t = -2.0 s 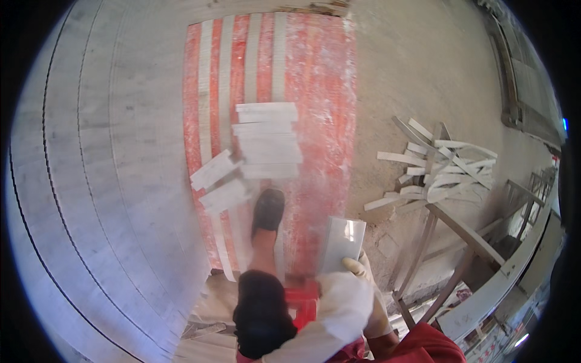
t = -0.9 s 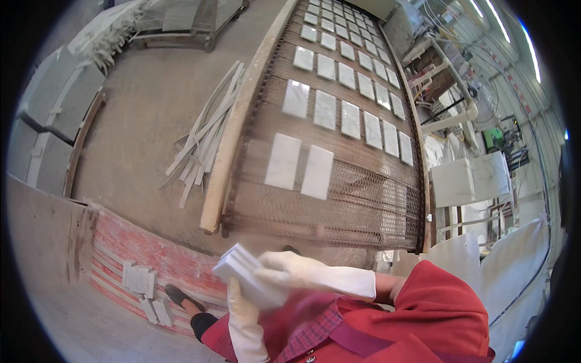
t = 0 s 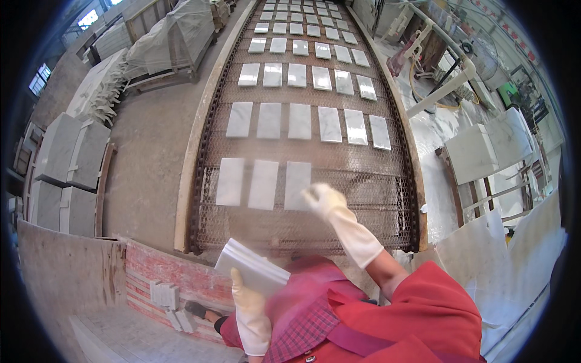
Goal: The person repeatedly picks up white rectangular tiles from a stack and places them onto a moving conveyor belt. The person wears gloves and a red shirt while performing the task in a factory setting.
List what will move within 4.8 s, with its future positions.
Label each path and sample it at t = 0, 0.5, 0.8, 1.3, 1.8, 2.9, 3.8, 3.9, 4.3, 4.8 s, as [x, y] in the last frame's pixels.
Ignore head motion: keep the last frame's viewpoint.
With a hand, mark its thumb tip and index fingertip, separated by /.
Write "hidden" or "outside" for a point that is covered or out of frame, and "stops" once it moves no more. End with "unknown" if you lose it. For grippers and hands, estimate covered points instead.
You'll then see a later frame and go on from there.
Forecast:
stack of white tiles: [252, 269] [272, 256] [273, 259] [291, 252] hidden hidden hidden hidden hidden hidden
white rectangular tile: hidden [311, 214] [328, 184] stops
white rectangular tile: hidden hidden hidden [309, 232] [357, 184] stops
white rectangular tile: hidden hidden hidden hidden [283, 257] [379, 186] stops
left hand: [229, 270]/[250, 253] [252, 256]/[265, 245] [253, 260]/[264, 247] [279, 248]/[284, 236] [260, 251]/[263, 236] [266, 196]/[255, 189] [285, 264]/[275, 250] [283, 264]/[271, 252] [251, 278]/[245, 271] [221, 291]/[222, 289]
right hand: [302, 194]/[310, 191] [314, 209]/[309, 212] [328, 177]/[328, 183] [307, 237]/[303, 238] [359, 177]/[361, 180] [378, 187]/[377, 188] [339, 208]/[335, 200] [316, 225]/[310, 218] [229, 278]/[224, 273] [194, 312]/[182, 313]

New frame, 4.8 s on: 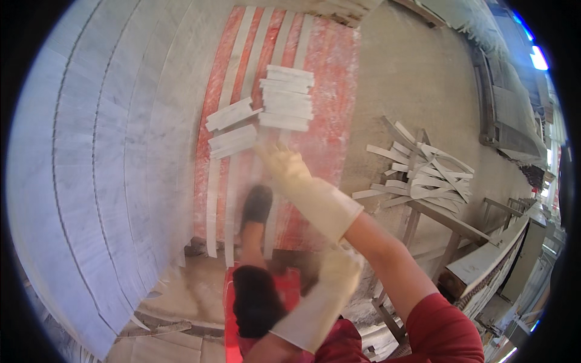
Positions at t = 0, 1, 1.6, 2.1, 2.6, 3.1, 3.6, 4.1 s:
stack of white tiles: [233, 142] [228, 158] [351, 240] [373, 331] [345, 355] [336, 362] [318, 342] [335, 351]
white rectangular tile: hidden hidden hidden hidden hidden hidden [446, 338] outside
left hand: [351, 265]/[349, 261] [350, 288]/[349, 283] [332, 295]/[329, 291] [368, 321]/[364, 295] [336, 350]/[357, 324] [308, 355]/[334, 329] [293, 351]/[326, 326] [316, 357]/[353, 336]
right hand: [268, 170]/[258, 142] [249, 167]/[240, 148] [349, 253]/[351, 236] [364, 342]/[370, 319] outside/[362, 347] outside/[358, 357] [450, 312]/[448, 302] [440, 342]/[446, 332]

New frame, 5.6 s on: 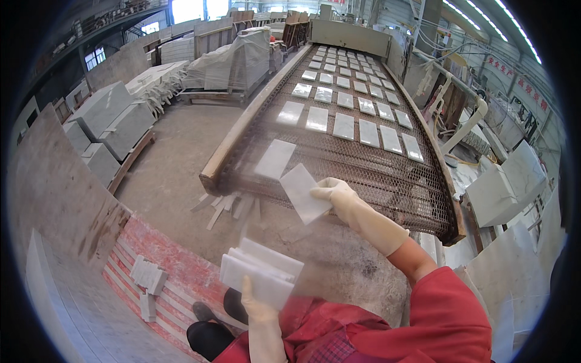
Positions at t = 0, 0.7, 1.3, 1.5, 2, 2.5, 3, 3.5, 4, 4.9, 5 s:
stack of white tiles: [261, 274] [261, 273] [263, 272] [263, 272] [262, 271] [266, 275] [267, 274] [272, 272] [294, 261] [298, 250] [298, 249]
white rectangular tile: [305, 193] [299, 164] [304, 160] [305, 160] [307, 154] stops
white rectangular tile: hidden hidden hidden hidden hidden [332, 180] [339, 168] [341, 161] stops
white rectangular tile: hidden hidden hidden hidden hidden hidden hidden hidden [320, 235] [376, 166] [376, 166]
left hand: [243, 278]/[253, 262] [247, 275]/[253, 262] [248, 275]/[255, 262] [248, 275]/[254, 262] [249, 275]/[260, 258] [257, 272]/[264, 256] [257, 274]/[266, 256] [259, 276]/[274, 253] [285, 259]/[296, 245] [286, 252]/[297, 246] [288, 252]/[296, 244]
right hand: [312, 190]/[314, 191] [303, 163]/[306, 164] [308, 160]/[311, 161] [309, 158]/[313, 160] [291, 258]/[292, 249] [341, 181]/[338, 185] [349, 172]/[356, 161] [283, 265]/[282, 261] [323, 237]/[321, 236] [360, 185]/[364, 183] [348, 200]/[351, 196]

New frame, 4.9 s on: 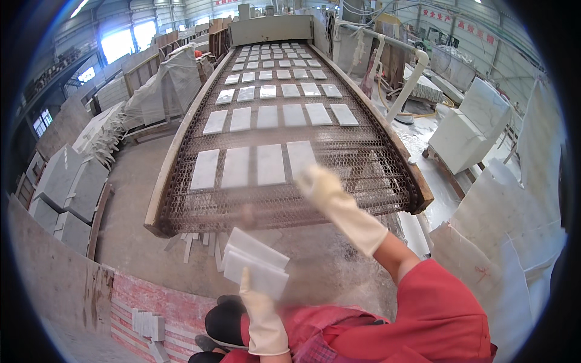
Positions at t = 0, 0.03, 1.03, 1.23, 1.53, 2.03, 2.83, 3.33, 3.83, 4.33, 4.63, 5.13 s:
stack of white tiles: [256, 264] [256, 263] [261, 272] [262, 271] [265, 270] [300, 241] hidden hidden hidden hidden hidden hidden
white rectangular tile: hidden hidden hidden hidden hidden [298, 209] [356, 146] [355, 150] [354, 147] stops
white rectangular tile: hidden hidden hidden hidden hidden hidden [273, 263] [269, 263] [269, 264] [271, 269] [271, 281] [251, 268]
left hand: [244, 270]/[255, 260] [246, 269]/[254, 259] [251, 271]/[259, 258] [252, 270]/[259, 258] [254, 270]/[265, 256] [274, 264]/[282, 251] [268, 265]/[274, 257] [264, 265]/[274, 258] [266, 265]/[268, 258] [270, 267]/[277, 257] [272, 275]/[284, 257] [239, 277]/[254, 261]
right hand: [296, 181]/[302, 176] [287, 201]/[293, 194] [333, 146]/[335, 150] [338, 145]/[345, 146] [298, 231]/[299, 225] [312, 219]/[313, 220] [361, 141]/[365, 146] [351, 157]/[358, 153] [348, 159]/[358, 147] [299, 239]/[305, 237] [289, 279]/[296, 282] [273, 275]/[274, 283]

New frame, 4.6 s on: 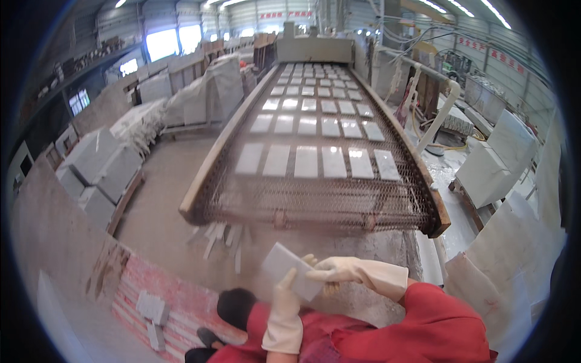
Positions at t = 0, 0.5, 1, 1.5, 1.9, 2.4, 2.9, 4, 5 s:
white rectangular tile: [292, 271] [276, 257] [233, 211] [236, 208] [236, 206] [236, 202] [239, 183] stops
left hand: [293, 269]/[306, 257] [258, 272]/[276, 260] [274, 268]/[282, 266] [279, 268]/[282, 269] [281, 270]/[284, 269] [281, 268]/[284, 268] [298, 261]/[304, 259] [209, 294]/[216, 284] [165, 343]/[151, 338]
right hand: [308, 277]/[314, 284] [294, 271]/[292, 281] [237, 223]/[234, 231] [238, 222]/[237, 229] [239, 222]/[236, 230] [240, 217]/[238, 223] [247, 225]/[241, 230] [275, 280]/[267, 277] [256, 300]/[256, 303]

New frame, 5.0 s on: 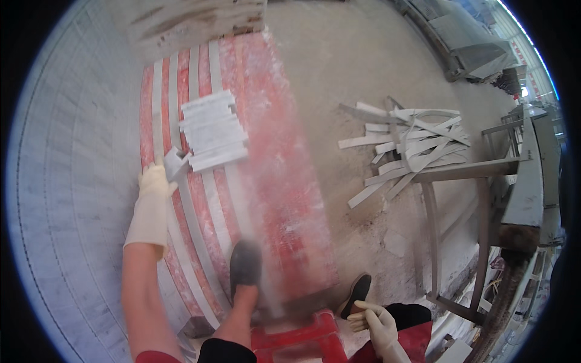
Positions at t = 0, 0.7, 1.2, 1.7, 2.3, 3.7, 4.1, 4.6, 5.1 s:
stack of white tiles: [172, 166] [208, 263] outside outside outside outside outside outside outside
white rectangular tile: hidden hidden hidden hidden hidden [522, 280] [528, 301] stops
white rectangular tile: hidden hidden hidden hidden hidden hidden hidden outside [511, 316]
left hand: [171, 187]/[158, 160] [208, 265]/[195, 250] outside/[309, 360] outside/[402, 348] outside/[404, 357] outside/[397, 345] outside/[400, 346] outside/[412, 347] outside/[394, 338]
right hand: [369, 311]/[358, 305] [369, 323]/[360, 311] outside unknown

